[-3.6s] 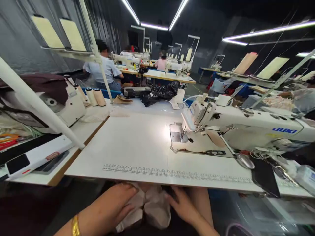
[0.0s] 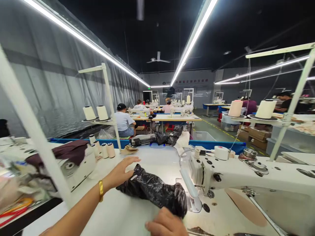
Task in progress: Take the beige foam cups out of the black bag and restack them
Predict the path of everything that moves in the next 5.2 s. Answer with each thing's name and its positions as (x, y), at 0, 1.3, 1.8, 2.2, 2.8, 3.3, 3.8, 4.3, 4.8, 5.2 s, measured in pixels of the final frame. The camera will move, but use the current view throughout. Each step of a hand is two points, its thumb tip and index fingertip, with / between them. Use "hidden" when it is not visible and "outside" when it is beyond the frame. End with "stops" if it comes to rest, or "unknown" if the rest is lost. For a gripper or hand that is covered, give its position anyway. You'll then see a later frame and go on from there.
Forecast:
black plastic bag: (154, 190) (148, 181) (153, 158) (146, 148) (144, 140) (141, 135) (152, 156) (147, 142) (147, 198) (140, 216)
left hand: (132, 170)/(140, 160) (130, 152)/(130, 154) (152, 122)/(151, 124) (146, 105)/(145, 106) (146, 100)/(146, 102) (143, 96)/(143, 99) (144, 121)/(140, 111) (144, 112)/(136, 114) (132, 220)/(145, 159) (132, 212)/(134, 211)
right hand: (149, 231)/(140, 223) (164, 222)/(148, 208) (163, 224)/(150, 213) (160, 228)/(151, 223) (161, 226)/(155, 229) (161, 225)/(153, 227) (160, 223)/(151, 224) (159, 227)/(147, 218) (146, 187)/(149, 170) (124, 230)/(141, 194)

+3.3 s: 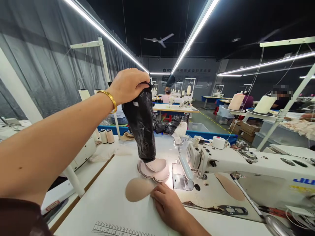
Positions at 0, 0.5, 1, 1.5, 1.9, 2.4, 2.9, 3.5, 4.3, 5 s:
black plastic bag: (141, 123) (151, 143) (148, 130) (149, 176) (143, 188) (155, 130) (164, 129) stops
large stack of beige foam cups: (156, 169) (156, 169) (156, 169) (156, 169) (156, 169) (156, 169) (157, 168) (161, 206) (175, 223) (175, 224)
left hand: (147, 80)/(147, 83) (147, 108)/(142, 97) (149, 97)/(140, 99) (140, 196)/(149, 145) (137, 189)/(138, 189) (144, 133)/(141, 125) (161, 184)/(164, 182) (151, 194)/(156, 187) (163, 209)/(164, 196) (164, 210)/(166, 195)
right hand: (158, 200)/(151, 201) (158, 198)/(150, 198) (158, 201)/(148, 194) (149, 169)/(151, 155) (130, 203)/(144, 175) (173, 189)/(173, 183) (175, 188)/(172, 189) (170, 223)/(171, 205) (191, 227)/(181, 223) (185, 229)/(180, 228)

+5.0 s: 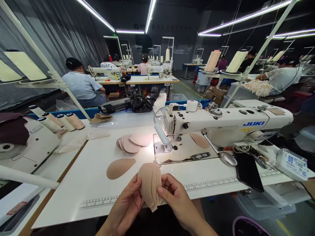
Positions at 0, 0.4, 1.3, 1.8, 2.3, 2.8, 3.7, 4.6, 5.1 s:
large stack of beige foam cups: (150, 186) (150, 186) (87, 186) (99, 182) (100, 180) (72, 185) (72, 185) (72, 185) (91, 185)
single beige foam cup: (120, 168) (120, 168) (118, 171) (110, 175) hidden hidden hidden hidden hidden
small bunch of beige foam cups: (141, 139) (141, 139) (141, 139) (141, 139) (141, 143) (121, 187) hidden hidden hidden
small bunch of beige foam cups: (130, 145) (130, 145) (130, 145) (130, 145) (130, 145) (130, 145) (113, 162) (116, 188) hidden
left hand: (142, 177)/(144, 164) (141, 178)/(144, 168) (68, 198)/(70, 182) unknown
right hand: (158, 187)/(156, 186) (157, 187)/(154, 184) (132, 169)/(124, 167) (113, 186)/(111, 176) (141, 146)/(140, 148) (123, 166)/(121, 165) (122, 159)/(121, 154) (125, 186)/(125, 168) (123, 157)/(121, 146)

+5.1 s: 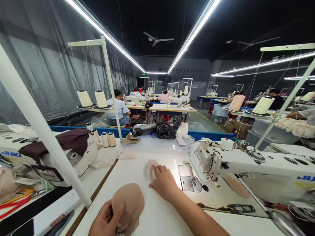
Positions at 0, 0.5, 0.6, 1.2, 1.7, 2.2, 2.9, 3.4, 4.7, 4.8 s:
large stack of beige foam cups: (128, 207) (126, 199) (126, 199) (126, 199) (126, 199) (126, 199) (140, 207) (164, 232) outside outside
small bunch of beige foam cups: (153, 169) (157, 183) (157, 191) (161, 218) (157, 219) (139, 205) hidden hidden hidden hidden
left hand: (123, 198)/(120, 198) (132, 202)/(122, 185) (142, 195)/(135, 181) (147, 204)/(145, 191) (145, 205)/(142, 192) (113, 194)/(112, 192) (145, 207)/(140, 190) (161, 212)/(161, 199) (194, 231)/outside (197, 235)/outside
right hand: (153, 182)/(152, 169) (165, 182)/(160, 177) (166, 188)/(160, 182) (171, 205)/(161, 203) (171, 209)/(160, 206) (150, 199)/(151, 190) (147, 207)/(149, 196) (172, 213)/(168, 196) (232, 232)/(213, 225) (229, 233)/(210, 226)

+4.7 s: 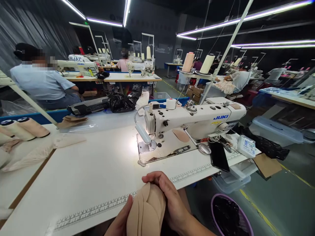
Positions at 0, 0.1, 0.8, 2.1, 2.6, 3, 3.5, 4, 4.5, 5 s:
large stack of beige foam cups: (147, 211) (148, 216) (138, 219) (145, 212) (149, 208) (151, 207) (144, 203) (143, 196) stops
left hand: (134, 191)/(153, 190) (135, 193)/(154, 190) (123, 198)/(131, 184) (133, 188)/(144, 182) (134, 187)/(149, 183) (136, 190)/(147, 180) (126, 184)/(145, 181) (127, 183)/(147, 181) (122, 182)/(143, 177) (123, 182)/(144, 177)
right hand: (160, 179)/(148, 180) (158, 181)/(147, 181) (153, 213)/(153, 201) (163, 173)/(159, 169) (167, 178)/(162, 170) (164, 180)/(164, 175) (162, 174)/(161, 175) (153, 210)/(152, 210) (161, 213)/(155, 208) (162, 207)/(156, 205)

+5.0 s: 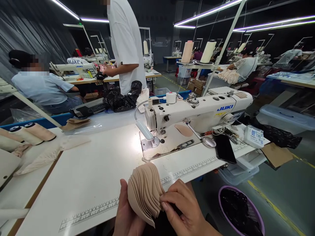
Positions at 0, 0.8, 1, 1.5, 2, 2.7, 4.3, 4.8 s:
large stack of beige foam cups: (146, 192) (147, 191) (148, 194) (146, 197) (143, 191) (145, 188) (123, 160) hidden
left hand: (128, 179)/(147, 174) (133, 181)/(143, 169) (130, 179)/(147, 168) (129, 178)/(143, 169) (127, 177)/(142, 172) (126, 180)/(143, 168) (121, 117)/(120, 114) (127, 101)/(123, 103)
right hand: (168, 202)/(161, 200) (156, 192)/(156, 193) (158, 184)/(160, 191) (155, 178)/(156, 185) (155, 196)/(157, 200) (151, 207)/(152, 220) (122, 168)/(126, 156) unknown

